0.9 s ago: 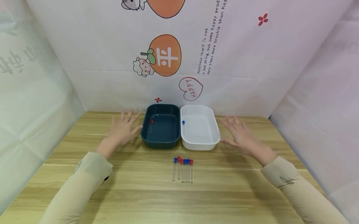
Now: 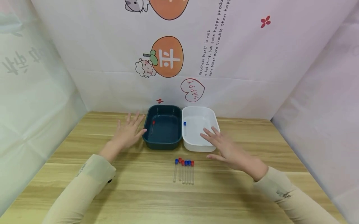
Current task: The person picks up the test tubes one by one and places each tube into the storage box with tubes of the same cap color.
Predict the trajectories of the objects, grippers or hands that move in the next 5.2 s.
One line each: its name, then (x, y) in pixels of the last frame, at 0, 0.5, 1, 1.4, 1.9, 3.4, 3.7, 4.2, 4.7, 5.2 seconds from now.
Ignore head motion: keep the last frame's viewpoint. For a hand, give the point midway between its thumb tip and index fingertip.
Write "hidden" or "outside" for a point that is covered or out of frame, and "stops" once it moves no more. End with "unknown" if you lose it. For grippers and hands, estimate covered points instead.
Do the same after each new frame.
red-capped test tube: (192, 172) (192, 172) (192, 172) (192, 172) (192, 172) (193, 172) (193, 170) (192, 165) (190, 156) (186, 142)
left hand: (148, 122) (150, 124) (152, 127) stops
right hand: (207, 145) (199, 154) (196, 159) (196, 164) (195, 171) (195, 171) (194, 168) (193, 163) (192, 156) (188, 143)

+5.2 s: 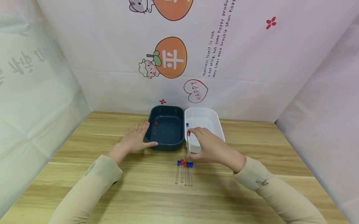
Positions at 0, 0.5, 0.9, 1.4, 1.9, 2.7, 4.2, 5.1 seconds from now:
red-capped test tube: (189, 144) (181, 134) (172, 132) (168, 130) (168, 127) (163, 128) (159, 128) (159, 128)
right hand: (191, 144) (182, 135) (174, 132) (171, 130) (171, 127) (166, 128) (161, 128) (161, 128)

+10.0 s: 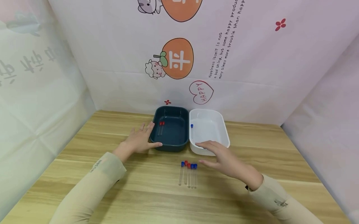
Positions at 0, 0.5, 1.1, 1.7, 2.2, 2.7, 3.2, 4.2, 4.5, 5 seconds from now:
blue-capped test tube: (196, 176) (196, 176) (196, 176) (196, 176) (196, 176) (198, 175) (200, 172) (211, 150) (212, 144) (212, 136)
right hand: (201, 154) (202, 168) (200, 173) (198, 174) (198, 174) (200, 174) (202, 170) (213, 149) (214, 144) (214, 136)

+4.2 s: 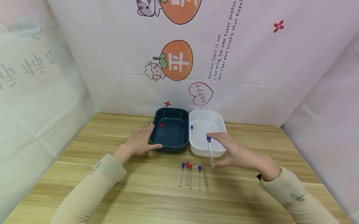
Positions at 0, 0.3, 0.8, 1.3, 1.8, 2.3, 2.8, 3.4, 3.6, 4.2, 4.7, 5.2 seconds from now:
blue-capped test tube: (210, 151) (211, 145) (211, 137) (210, 134) (207, 133) (205, 132) (201, 132) (199, 132) (199, 133) (198, 135) stops
right hand: (212, 150) (213, 145) (214, 137) (213, 134) (209, 132) (208, 131) (203, 132) (201, 133) stops

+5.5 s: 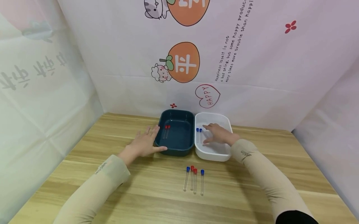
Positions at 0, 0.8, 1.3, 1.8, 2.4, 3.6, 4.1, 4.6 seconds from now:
right hand: (207, 134) (212, 134) (215, 134) (217, 142) (215, 163) (208, 179) (207, 181) (206, 181)

